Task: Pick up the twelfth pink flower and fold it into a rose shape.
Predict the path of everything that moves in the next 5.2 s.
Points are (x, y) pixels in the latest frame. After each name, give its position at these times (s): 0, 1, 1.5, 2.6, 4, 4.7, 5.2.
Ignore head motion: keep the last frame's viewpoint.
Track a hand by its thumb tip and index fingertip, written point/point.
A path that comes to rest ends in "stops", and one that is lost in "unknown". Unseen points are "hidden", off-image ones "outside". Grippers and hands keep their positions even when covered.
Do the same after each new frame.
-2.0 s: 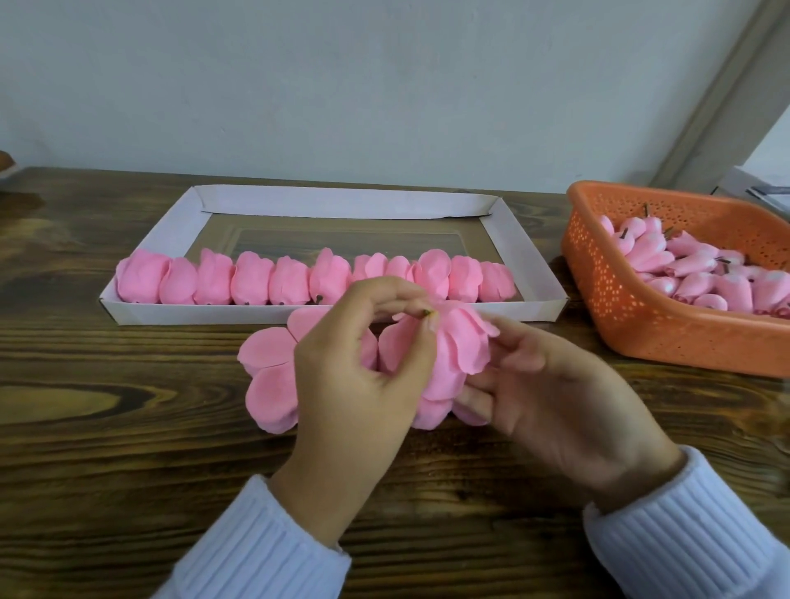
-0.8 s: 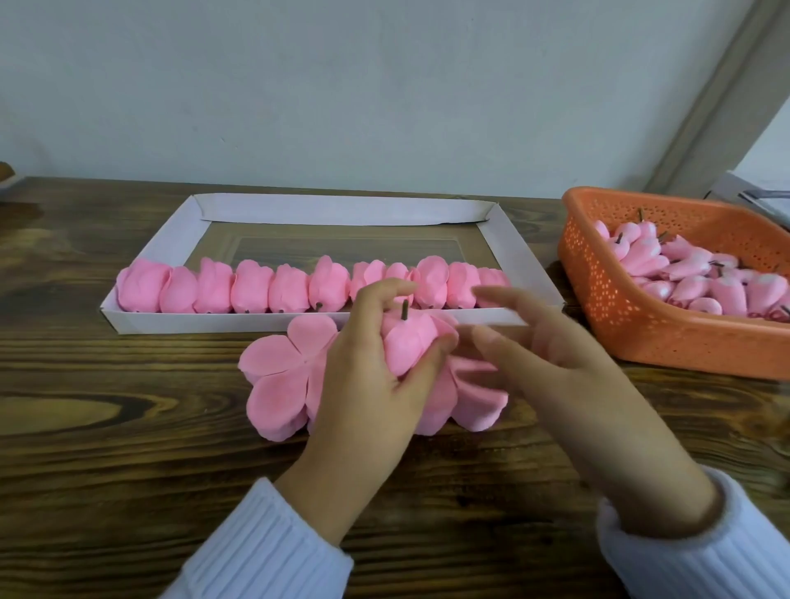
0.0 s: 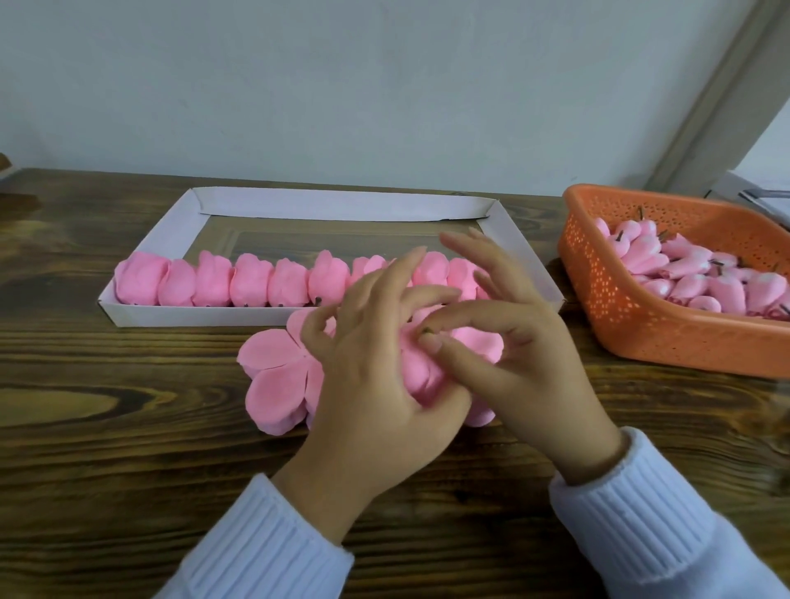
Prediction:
pink soap rose: (422, 366) (435, 360) (451, 306) (396, 338) (401, 354) (392, 351) (392, 353)
left hand: (472, 364)/(436, 248) (464, 370)/(439, 261) (462, 367)/(414, 265) (468, 345)/(465, 308) (492, 359)/(481, 318) (465, 338)/(477, 327) (468, 335)/(484, 321)
right hand: (420, 338)/(414, 326) (449, 312)/(435, 311) (475, 293)/(441, 307) (428, 326)/(369, 320) (413, 354)/(367, 339) (431, 342)/(369, 333) (418, 338)/(362, 357)

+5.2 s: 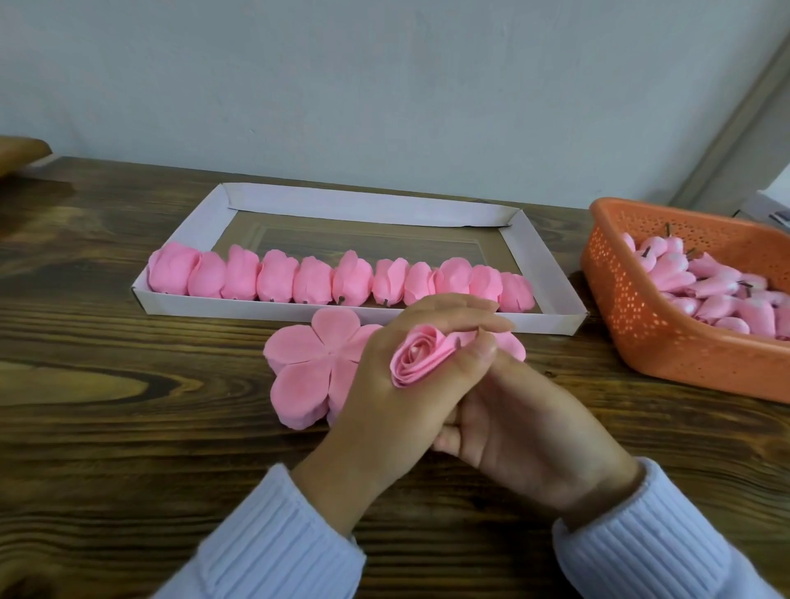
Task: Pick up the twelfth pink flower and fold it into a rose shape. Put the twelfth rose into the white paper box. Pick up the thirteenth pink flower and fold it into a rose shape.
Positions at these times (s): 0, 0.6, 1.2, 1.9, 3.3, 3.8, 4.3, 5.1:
pink soap rose: (422, 354) (417, 357) (412, 353) (412, 354) (548, 253) (528, 293) (546, 289) (546, 289)
left hand: (499, 341)/(515, 328) (493, 348)/(521, 341) (486, 333)/(505, 319) (493, 341)/(508, 338) (386, 294)/(406, 301) (397, 302)/(413, 306) (403, 304)/(425, 309) (406, 316)/(421, 303)
right hand: (451, 341)/(391, 357) (442, 360)/(397, 363) (438, 365)/(407, 318) (455, 343)/(402, 322) (550, 247)/(534, 228) (526, 289)/(543, 294) (566, 225)/(565, 205) (662, 302)/(676, 295)

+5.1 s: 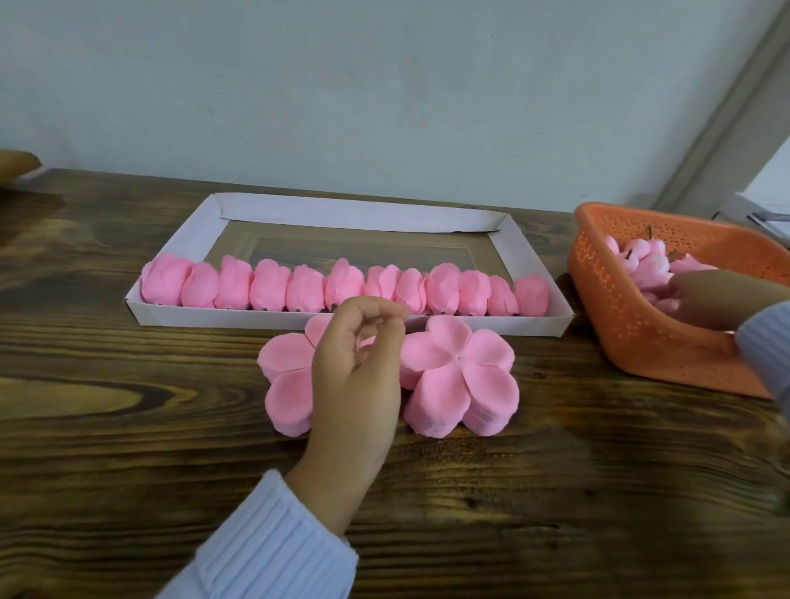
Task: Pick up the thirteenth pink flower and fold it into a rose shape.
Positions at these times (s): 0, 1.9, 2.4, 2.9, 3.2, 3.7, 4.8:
pink rosebud with stem: hidden (671, 253) (549, 324) (534, 333) (522, 341) (512, 353) (450, 377)
pink five-petal sheet: (457, 363) (457, 363) (457, 363) (457, 361) (451, 344) (437, 325) (463, 393)
left hand: (397, 322)/(411, 310) (412, 344)/(421, 320) (416, 347)/(424, 326) (412, 342)/(415, 339) (433, 327)/(422, 341) (406, 310)/(408, 334) (512, 365)/(465, 257)
right hand: (647, 302)/(661, 295) (654, 234)/(662, 221) (542, 313)/(524, 311) (520, 318)/(508, 320) (500, 330)/(495, 326) (482, 348)/(497, 335) (448, 399)/(414, 362)

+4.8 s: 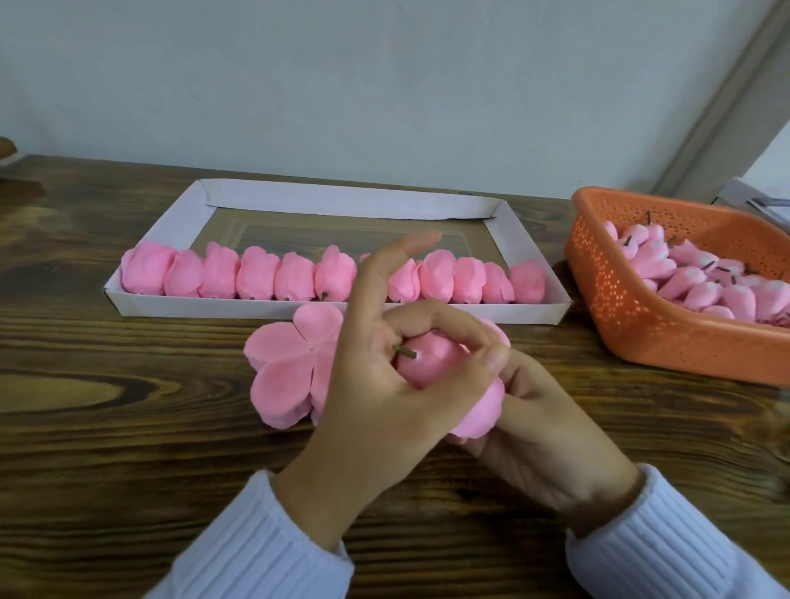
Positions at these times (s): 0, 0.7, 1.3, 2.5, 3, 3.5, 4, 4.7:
pink rosebud with stem: (442, 364) (409, 339) (437, 349) (481, 339) (550, 316) (539, 322) stops
pink five-petal sheet: (454, 380) (412, 344) (440, 357) (481, 342) hidden hidden hidden hidden
pink five-petal sheet: (306, 354) (306, 354) (306, 354) (306, 354) (306, 354) (306, 354) (306, 354) (339, 346)
left hand: (507, 352)/(457, 236) (449, 339)/(423, 266) (494, 367)/(454, 255) (490, 395)/(434, 245) (285, 310)/(298, 280) (296, 312)/(311, 301) (298, 315)/(302, 306) (296, 305)/(307, 280)
right hand: (440, 388)/(405, 350) (482, 342)/(478, 321) (435, 321)/(429, 312) (421, 339)/(413, 334) (488, 316)/(505, 317) (478, 319)/(487, 325) (476, 323)/(483, 328) (476, 321)/(481, 329)

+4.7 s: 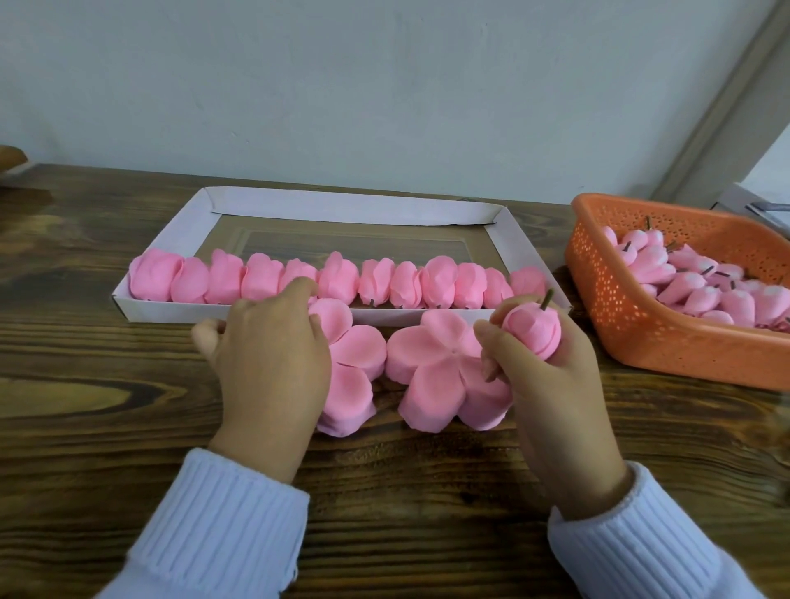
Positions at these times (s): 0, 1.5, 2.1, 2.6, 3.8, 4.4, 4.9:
pink rosebud with stem: (532, 331) (530, 332) (480, 371) (481, 362) (510, 345) (496, 356) (481, 367)
pink five-petal sheet: (342, 352) (358, 322) (403, 361) (392, 347) (402, 304) (477, 351) (486, 369)
left hand: (300, 311)/(310, 287) (340, 280)/(343, 244) (389, 285)/(388, 231) (426, 338)/(417, 298) (388, 303)/(398, 316) (468, 374)/(478, 290) (462, 327)/(443, 287)
right hand: (475, 327)/(481, 335) (476, 328)/(483, 334) (426, 396)/(408, 391) (435, 364)/(425, 348) (458, 340)/(463, 345) unknown

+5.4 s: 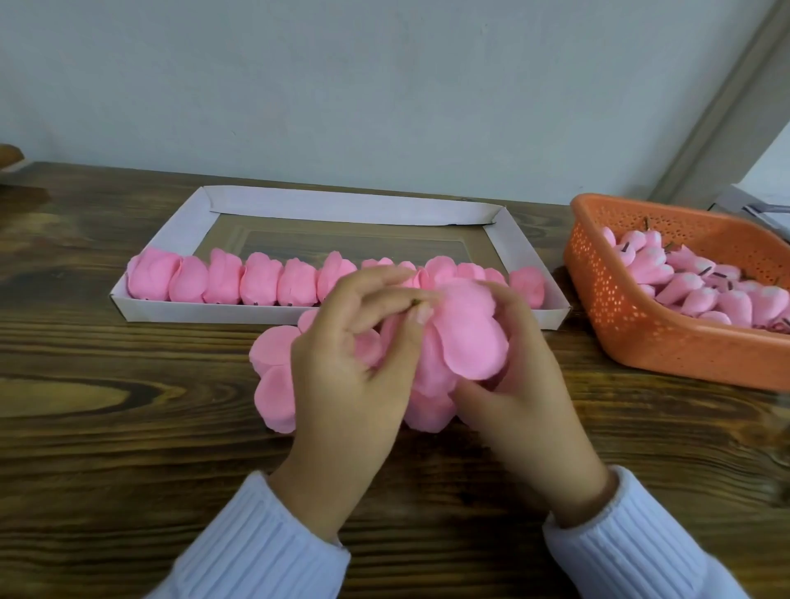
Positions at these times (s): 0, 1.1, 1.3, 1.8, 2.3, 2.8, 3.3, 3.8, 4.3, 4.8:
pink rosebud with stem: (462, 331) (470, 364) (461, 366) (426, 344) (450, 373) (448, 386) (461, 375) (453, 384) (467, 377) (464, 387)
pink five-petal sheet: (457, 336) (470, 366) (459, 369) (426, 346) (450, 375) (448, 389) (463, 378) (453, 386) (468, 380) (464, 389)
left hand: (432, 306)/(413, 274) (473, 327)/(464, 278) (505, 357)/(482, 282) (475, 341)/(476, 318) (489, 399)/(476, 304) (493, 395)/(485, 274) (506, 400)/(490, 288) (509, 397)/(503, 335) (521, 422)/(512, 349) (491, 424)/(471, 289)
right hand: (430, 367)/(445, 311) (412, 385)/(421, 320) (408, 395)/(408, 345) (425, 398)/(453, 264) (449, 355)/(442, 344) (444, 359)/(425, 347) (476, 336)/(470, 336) (468, 340)/(447, 348) (477, 333)/(469, 351) (474, 362)/(447, 362)

